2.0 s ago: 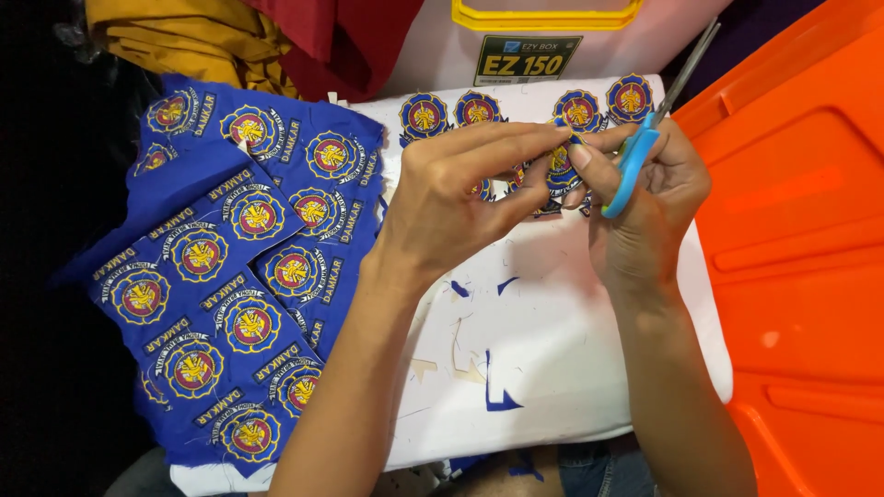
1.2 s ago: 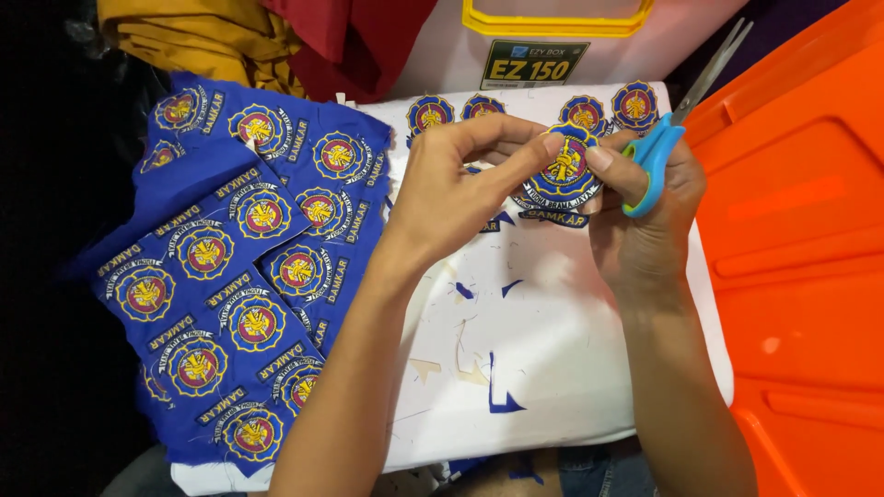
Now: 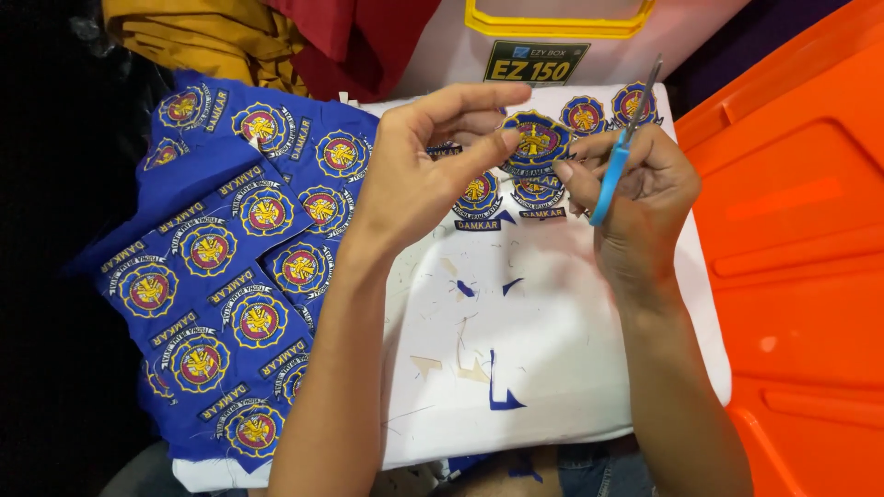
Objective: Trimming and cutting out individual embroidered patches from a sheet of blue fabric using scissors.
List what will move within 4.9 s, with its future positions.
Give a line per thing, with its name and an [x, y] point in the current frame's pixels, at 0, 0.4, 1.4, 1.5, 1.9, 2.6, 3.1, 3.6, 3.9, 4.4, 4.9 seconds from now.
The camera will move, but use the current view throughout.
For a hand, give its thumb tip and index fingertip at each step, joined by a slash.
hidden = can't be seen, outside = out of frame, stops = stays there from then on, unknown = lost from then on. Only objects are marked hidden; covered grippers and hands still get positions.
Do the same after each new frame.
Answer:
blue-handled scissors: [624, 141] [567, 177] [630, 131] [626, 130] [610, 138] [620, 132] [598, 144] [612, 134] [612, 135] [543, 183] [548, 179]
embroidered DAMKAR patch: [535, 145] [512, 156] [536, 134] [538, 137] [541, 177] [540, 173] [538, 175] [533, 166] [530, 163] [508, 115] [517, 119]
left hand: [519, 135]/[527, 95] [525, 138]/[492, 170] [541, 170]/[502, 90] [544, 165]/[518, 61] [547, 158]/[556, 136] [535, 133]/[532, 142] [532, 163]/[536, 156] [520, 160]/[525, 155] [516, 155]/[521, 154] [492, 105]/[492, 100] [500, 111]/[504, 108]
right hand: [561, 168]/[624, 186] [548, 173]/[602, 204] [567, 161]/[628, 175] [565, 164]/[630, 174] [558, 165]/[623, 177] [562, 160]/[629, 174] [548, 166]/[617, 180] [557, 162]/[624, 175] [557, 162]/[625, 177] [543, 231]/[549, 254] [555, 219]/[556, 253]

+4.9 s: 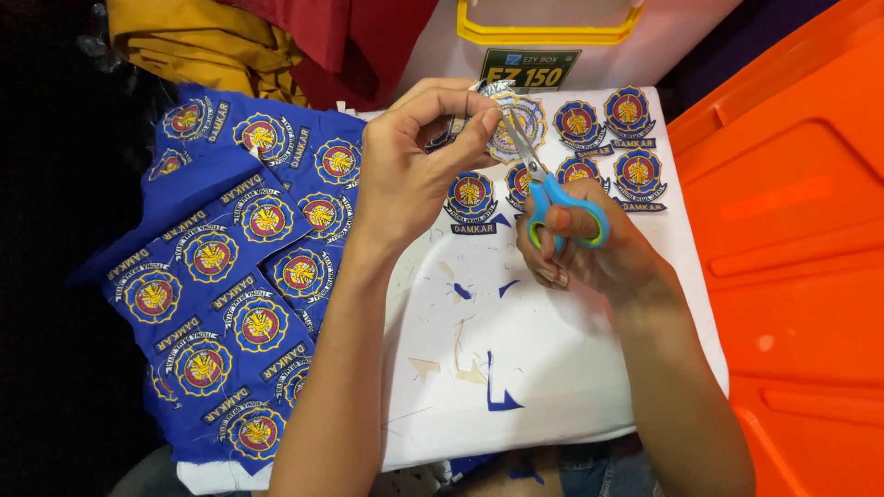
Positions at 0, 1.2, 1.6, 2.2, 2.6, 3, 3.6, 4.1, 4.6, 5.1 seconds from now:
blue-handled scissors: [541, 182] [652, 118] [641, 123] [622, 134] [613, 138] [627, 130] [651, 121] [628, 129] [602, 141] [593, 147]
embroidered DAMKAR patch: [510, 124] [564, 137] [557, 141] [549, 144] [546, 144] [554, 139] [572, 130] [550, 135] [536, 139] [538, 135]
left hand: [493, 117]/[497, 114] [496, 205]/[504, 209] [474, 253]/[517, 239] [526, 155]/[529, 135] [523, 147]/[528, 142] [508, 156]/[516, 145] [502, 233]/[518, 223] [537, 262]/[515, 237] [531, 146]/[536, 137] [531, 143]/[534, 142]
right hand: [548, 221]/[551, 254] [585, 145]/[607, 150] [575, 153]/[601, 154] [562, 160]/[608, 186] [552, 165]/[606, 191] [566, 158]/[615, 185] [586, 144]/[630, 180] [570, 156]/[624, 184] [549, 174]/[595, 193] [545, 175]/[587, 198]

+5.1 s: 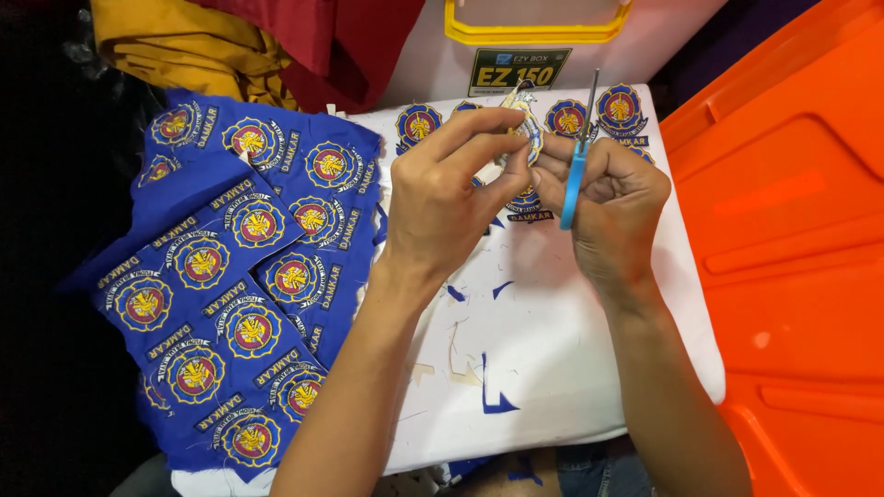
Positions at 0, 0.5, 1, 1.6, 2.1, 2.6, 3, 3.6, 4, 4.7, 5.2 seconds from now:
blue-handled scissors: [581, 146] [604, 135] [634, 120] [639, 118] [635, 127] [597, 137] [592, 135] [594, 136] [588, 137] [596, 134] [527, 187]
embroidered DAMKAR patch: [526, 135] [532, 142] [539, 129] [541, 127] [532, 144] [523, 188] [526, 193] [530, 185] [525, 187] [524, 186] [492, 147]
left hand: [519, 144]/[522, 143] [524, 149]/[517, 149] [500, 208]/[513, 203] [484, 274]/[496, 287] [495, 154]/[487, 125] [518, 173]/[511, 160] [519, 165]/[510, 161] [524, 164]/[529, 151] [513, 153]/[516, 151] [504, 161]/[506, 149] [475, 122]/[476, 119]
right hand: [534, 175]/[576, 199] [545, 162]/[592, 192] [573, 142]/[609, 173] [578, 143]/[603, 163] [568, 153]/[575, 146] [532, 172]/[543, 161] [534, 173]/[593, 190] [539, 166]/[582, 192] [536, 170]/[578, 192] [534, 160]/[540, 152] [511, 231]/[540, 250]

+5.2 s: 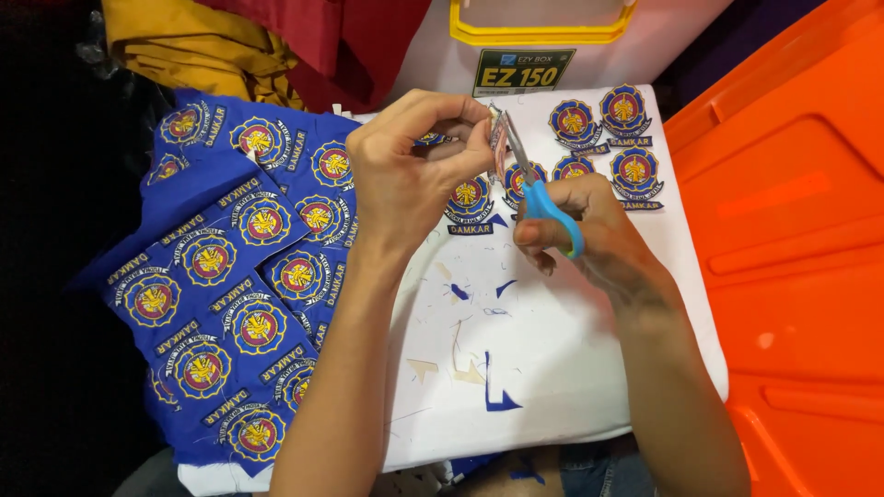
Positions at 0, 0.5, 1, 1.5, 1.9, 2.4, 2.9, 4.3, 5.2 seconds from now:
blue-handled scissors: [532, 186] [530, 184] [532, 181] [530, 182] [547, 174] [599, 136] [592, 140] [580, 148] [603, 139]
embroidered DAMKAR patch: [497, 146] [497, 144] [494, 143] [492, 143] [494, 139] [534, 196] [532, 194] [544, 192] [560, 189]
left hand: [481, 122]/[482, 118] [484, 118]/[485, 117] [479, 113]/[481, 117] [479, 118]/[481, 121] [481, 118]/[482, 122] [527, 172]/[522, 165] [532, 173]/[524, 164] [522, 169]/[528, 162] [533, 187]/[520, 182]
right hand: [516, 230]/[544, 249] [518, 225]/[536, 249] [523, 226]/[545, 249] [519, 226]/[541, 248] [529, 217]/[544, 236] [538, 173]/[560, 171] [535, 179]/[529, 161] [531, 187]/[592, 199] [550, 176]/[607, 191]

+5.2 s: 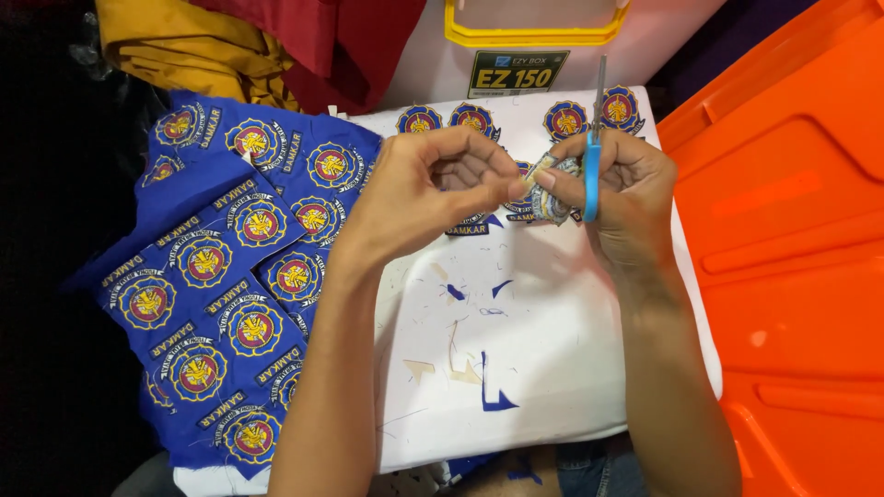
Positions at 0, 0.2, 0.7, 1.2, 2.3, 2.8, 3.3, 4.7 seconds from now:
blue-handled scissors: [594, 139] [579, 148] [585, 144] [590, 137] [584, 143] [583, 140] [590, 138] [529, 191]
embroidered DAMKAR patch: [552, 189] [541, 196] [538, 197] [539, 197] [537, 198] [536, 198] [536, 196] [499, 158]
left hand: [525, 187]/[512, 182] [523, 175]/[526, 151] [518, 171]/[525, 153] [522, 170]/[531, 150] [518, 163]/[522, 154] [514, 169]/[517, 160] [520, 180]/[518, 163] [490, 132]/[485, 130]
right hand: [543, 176]/[598, 190] [531, 186]/[586, 198] [535, 177]/[591, 197] [537, 169]/[592, 194] [533, 167]/[586, 196] [533, 167]/[588, 196] [534, 167]/[590, 195] [509, 240]/[552, 253]

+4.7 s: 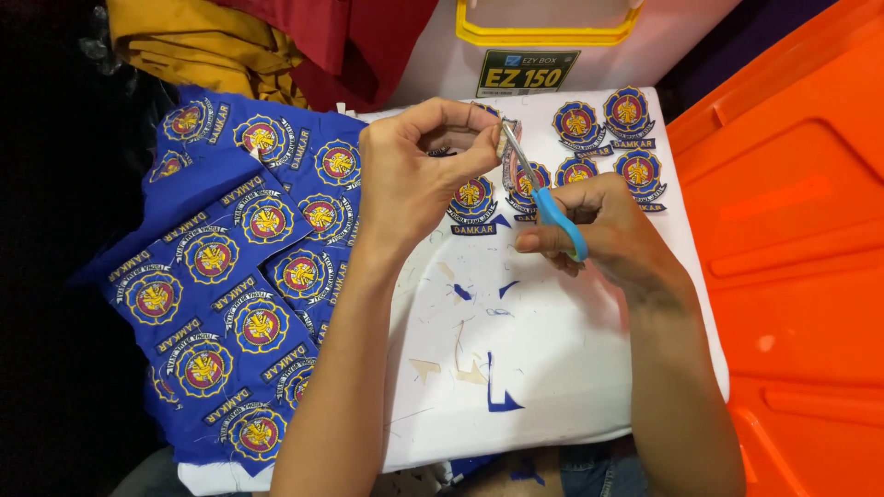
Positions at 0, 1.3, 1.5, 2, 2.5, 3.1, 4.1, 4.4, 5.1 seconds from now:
blue-handled scissors: [539, 192] [537, 193] [535, 190] [550, 189] [606, 153] [599, 153] [538, 170] stops
embroidered DAMKAR patch: [510, 159] [504, 153] [504, 151] [503, 151] [519, 168] [543, 182] [486, 161] stops
left hand: [501, 132]/[497, 130] [493, 141]/[491, 137] [492, 140]/[489, 137] [487, 138]/[486, 132] [508, 149]/[495, 144] [530, 171]/[523, 136] [492, 136]/[489, 112] stops
right hand: [518, 240]/[561, 254] [511, 240]/[563, 256] [508, 243]/[572, 252] [533, 239]/[578, 252] [548, 190]/[567, 195] [542, 185]/[603, 200] [521, 179]/[590, 201] stops

